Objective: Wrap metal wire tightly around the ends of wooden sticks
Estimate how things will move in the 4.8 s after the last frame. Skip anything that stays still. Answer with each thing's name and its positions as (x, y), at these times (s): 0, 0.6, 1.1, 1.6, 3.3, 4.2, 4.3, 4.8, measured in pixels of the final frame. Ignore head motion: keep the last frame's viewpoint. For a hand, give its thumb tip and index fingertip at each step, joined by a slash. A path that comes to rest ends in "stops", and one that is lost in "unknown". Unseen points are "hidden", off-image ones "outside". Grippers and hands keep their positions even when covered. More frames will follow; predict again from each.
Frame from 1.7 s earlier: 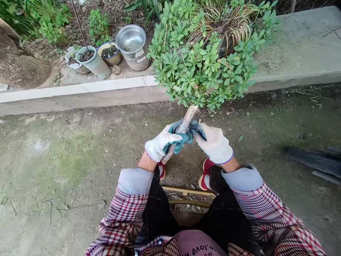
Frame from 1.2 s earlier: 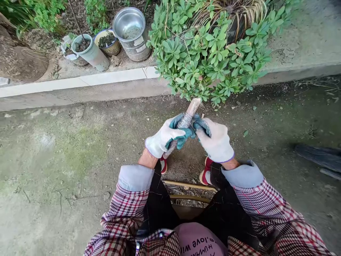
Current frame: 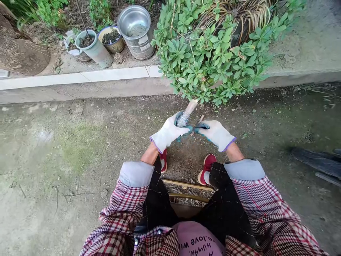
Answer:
wooden stick wound with metal wire: (184, 118) (184, 117) (199, 116) (193, 149) (192, 145) (195, 142) (191, 146) (201, 118)
small thin wooden stick: (200, 121) (197, 125) (194, 130) (197, 126) hidden hidden hidden hidden
left hand: (193, 130)/(192, 118) (184, 109)/(183, 110) (188, 120)/(189, 120) (182, 141)/(182, 143) (185, 133)/(188, 133) (189, 136)/(189, 136) (186, 137)/(186, 138) (188, 131)/(191, 132)
right hand: (196, 130)/(197, 133) (193, 130)/(192, 120) (198, 123)/(202, 128) (201, 151)/(202, 152) (201, 150)/(205, 149) (202, 148)/(204, 147) (201, 149)/(204, 149) (203, 126)/(206, 128)

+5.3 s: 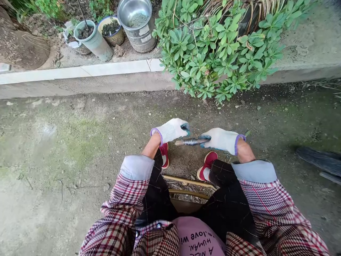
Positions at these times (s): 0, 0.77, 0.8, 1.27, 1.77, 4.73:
wooden stick wound with metal wire: (193, 142) (196, 133) (194, 137) (199, 118) (196, 133) (199, 123)
right hand: (203, 145)/(204, 145) (201, 140)/(205, 139) (201, 143)/(204, 143) (204, 126)/(208, 128) (201, 141)/(206, 140) (207, 130)/(210, 130)

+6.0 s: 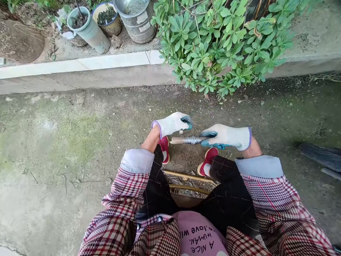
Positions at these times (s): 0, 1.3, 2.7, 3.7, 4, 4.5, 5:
wooden stick wound with metal wire: (193, 140) (195, 113) (208, 108) (210, 113) (211, 115) (211, 111) (195, 141)
small thin wooden stick: (181, 132) (180, 133) hidden hidden hidden (184, 134) (187, 136)
left hand: (187, 127)/(189, 127) (197, 114)/(193, 114) (196, 110)/(198, 115) (195, 117)/(191, 125) (196, 118)/(191, 126) (200, 123)/(196, 125) (189, 129)/(187, 129)
right hand: (201, 144)/(206, 143) (199, 121)/(201, 120) (209, 113)/(209, 119) (211, 120)/(211, 128) (212, 123)/(213, 132) (212, 118)/(210, 126) (203, 144)/(205, 145)

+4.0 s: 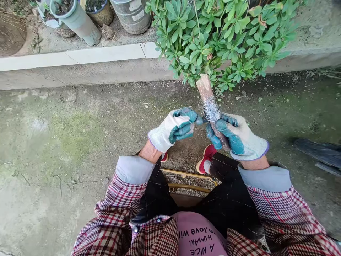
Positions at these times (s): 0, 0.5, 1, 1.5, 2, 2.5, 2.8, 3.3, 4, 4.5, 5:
wooden stick wound with metal wire: (213, 112) (212, 108) (194, 139) (206, 108) (194, 137) (204, 108) (222, 99) (194, 142) (206, 111) (198, 126) (204, 110)
small thin wooden stick: hidden (183, 132) (186, 134) (188, 135) (195, 131) (189, 132) (186, 132) (181, 133) (187, 130) (184, 130) (181, 130)
left hand: (197, 115)/(191, 123) (200, 120)/(196, 122) (188, 127)/(186, 127) (192, 123)/(193, 126) (187, 125)/(185, 127) (191, 126)/(193, 127) (195, 122)/(195, 123) (191, 121)/(191, 122) (191, 119)/(191, 120) (188, 126)/(186, 127) (194, 121)/(193, 124)
right hand: (214, 121)/(215, 130) (213, 115)/(210, 123) (202, 142)/(204, 143) (206, 116)/(207, 118) (203, 141)/(206, 141) (203, 116)/(206, 120) (220, 107)/(215, 110) (202, 145)/(206, 145) (206, 123)/(211, 126) (203, 132)/(206, 132) (203, 117)/(207, 120)

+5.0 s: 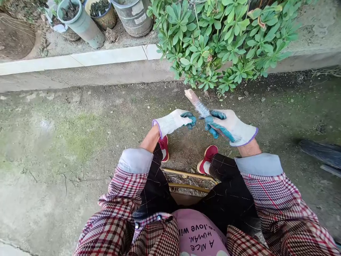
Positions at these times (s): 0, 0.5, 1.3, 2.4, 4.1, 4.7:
wooden stick wound with metal wire: (204, 112) (215, 102) (195, 136) (214, 104) (202, 122) (224, 100)
small thin wooden stick: (181, 130) (176, 130) hidden (184, 129) hidden (191, 126)
left hand: (194, 122)/(193, 125) (197, 119)/(196, 118) (190, 121)/(189, 123) (202, 115)/(193, 118) (193, 125)/(194, 125) (197, 117)/(196, 118)
right hand: (202, 118)/(206, 121) (212, 107)/(212, 112) (201, 144)/(207, 142) (209, 110)/(210, 112) (207, 129)/(210, 130) (219, 105)/(215, 109)

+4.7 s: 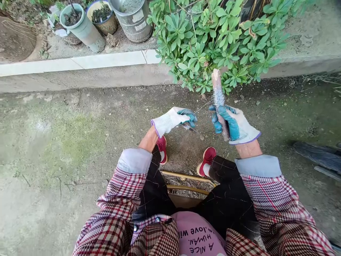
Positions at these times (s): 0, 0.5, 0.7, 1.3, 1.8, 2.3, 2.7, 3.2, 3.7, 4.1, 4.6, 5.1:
wooden stick wound with metal wire: (220, 102) (222, 102) (218, 104) (197, 129) (220, 102) (196, 131) (208, 107) (190, 141) (199, 119) (203, 115) (192, 132) (203, 115)
small thin wooden stick: (189, 128) (178, 133) (180, 131) hidden hidden hidden hidden hidden hidden hidden hidden (180, 135)
left hand: (194, 119)/(193, 120) (192, 122)/(193, 123) (190, 121)/(192, 122) (186, 127)/(186, 129) (191, 125)/(193, 127) (187, 125)/(187, 128) (189, 123)/(191, 127) (185, 121)/(185, 124) (186, 119)/(189, 121) (190, 123)/(194, 125) (187, 123)/(188, 125) (191, 128)/(196, 128)
right hand: (216, 107)/(212, 111) (218, 105)/(213, 109) (216, 109)/(213, 112) (204, 135)/(206, 136) (218, 110)/(213, 114) (204, 136)/(206, 136) (205, 115)/(210, 118) (197, 146)/(201, 146) (205, 126)/(207, 126) (205, 122)/(208, 123) (198, 141)/(202, 139) (204, 123)/(208, 124)

